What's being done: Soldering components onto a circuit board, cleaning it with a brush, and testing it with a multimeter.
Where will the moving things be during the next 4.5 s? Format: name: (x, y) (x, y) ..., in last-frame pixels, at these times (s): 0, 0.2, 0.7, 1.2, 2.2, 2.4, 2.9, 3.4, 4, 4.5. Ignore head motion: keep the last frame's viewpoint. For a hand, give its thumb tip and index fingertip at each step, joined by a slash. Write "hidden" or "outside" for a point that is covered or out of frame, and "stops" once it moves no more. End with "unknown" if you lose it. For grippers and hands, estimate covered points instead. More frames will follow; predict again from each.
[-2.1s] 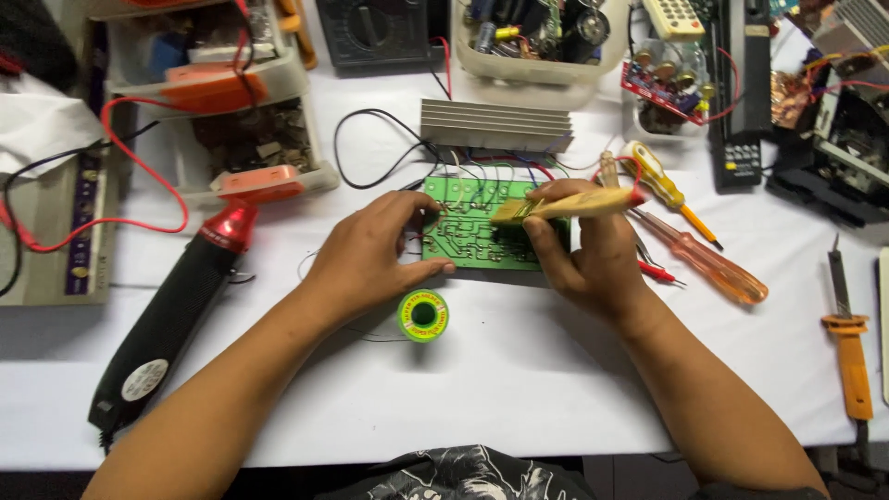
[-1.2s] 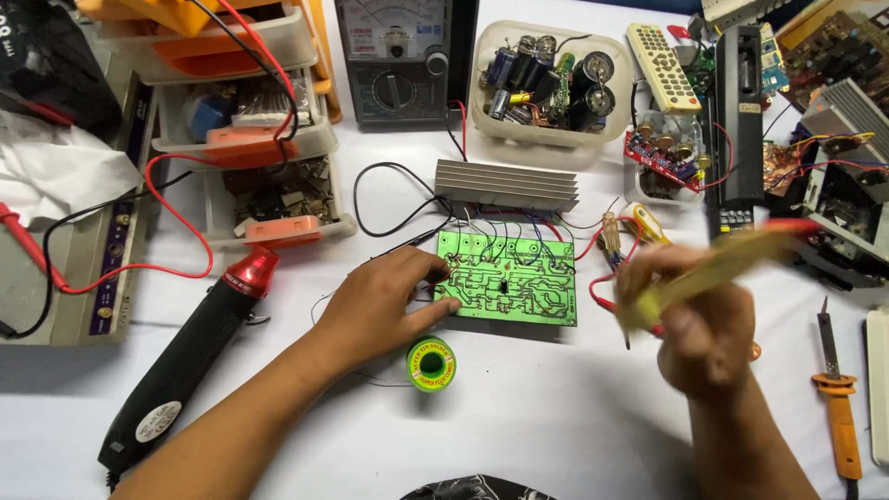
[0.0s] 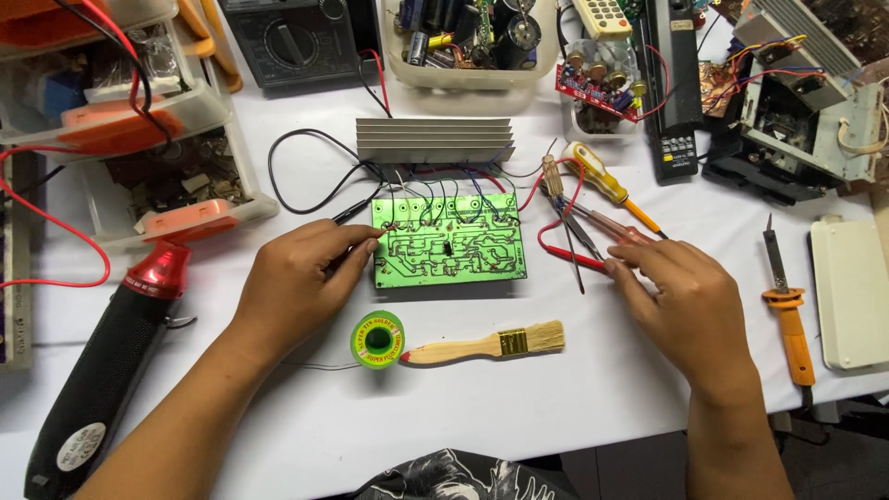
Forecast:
black multimeter probe: (349, 214) (349, 214) (330, 225) (321, 227) (359, 179) (369, 191) (389, 210) stops
red multimeter probe: (579, 260) (579, 260) (579, 260) (585, 260) (611, 154) (530, 163) (512, 190) (506, 197) (498, 201) (497, 203)
small screwdriver with amber handle: (561, 208) (561, 211) (584, 225) (570, 312) (570, 312) (570, 312) hidden hidden hidden hidden
left hand: (369, 247)/(375, 237) (354, 227)/(360, 211) (310, 238)/(311, 218) (303, 248)/(288, 240) (379, 197)/(369, 178) (393, 209)/(383, 190) (406, 226)/(405, 216) stops
right hand: (613, 263)/(615, 252) (585, 248)/(586, 228) (602, 256)/(595, 211) (619, 277)/(617, 266) (587, 175)/(595, 157) (508, 186)/(519, 166) (482, 213)/(491, 193) (474, 217)/(479, 200) stops

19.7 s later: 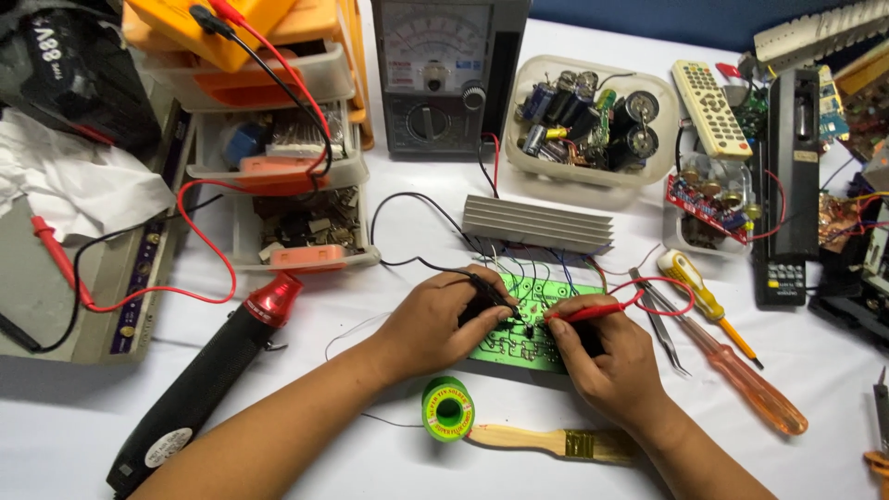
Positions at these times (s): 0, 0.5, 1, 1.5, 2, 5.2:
red multimeter probe: (589, 312) (590, 315) (588, 315) (587, 316) (587, 315) (554, 295)
left hand: (506, 313)/(503, 304) (506, 313)/(502, 304) (506, 312)/(502, 305) (504, 312)/(504, 304) (505, 313)/(505, 304) (428, 59)/(431, 50)
right hand: (558, 325)/(560, 310) (559, 326)/(559, 312) (557, 326)/(559, 313) (555, 328)/(559, 312) (554, 328)/(557, 316) (559, 320)/(553, 290)

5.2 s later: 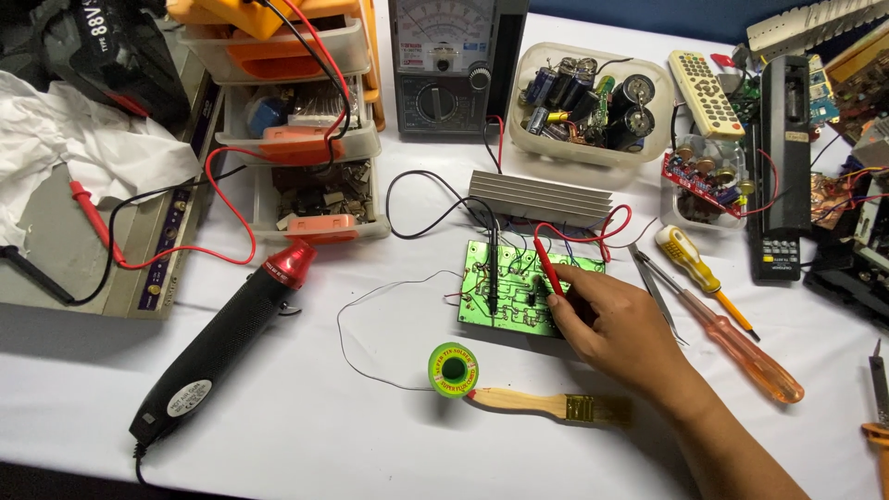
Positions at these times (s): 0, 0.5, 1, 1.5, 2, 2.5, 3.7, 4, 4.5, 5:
black multimeter probe: (493, 278) (493, 278) (493, 278) (492, 285) (488, 281) (481, 258) (491, 248) (496, 259) stops
red multimeter probe: (549, 268) (549, 272) (621, 220) (599, 234) (592, 237) (593, 236) (596, 242) (617, 246) (609, 264) (607, 272)
right hand: (553, 291)/(549, 264) (554, 296)/(549, 268) (592, 248)/(595, 232) (575, 250)/(578, 235) (568, 257)/(568, 240) (567, 257)/(567, 240) (563, 262)/(566, 250) (580, 260)/(584, 252) (575, 274)/(577, 267) (574, 278)/(576, 269)

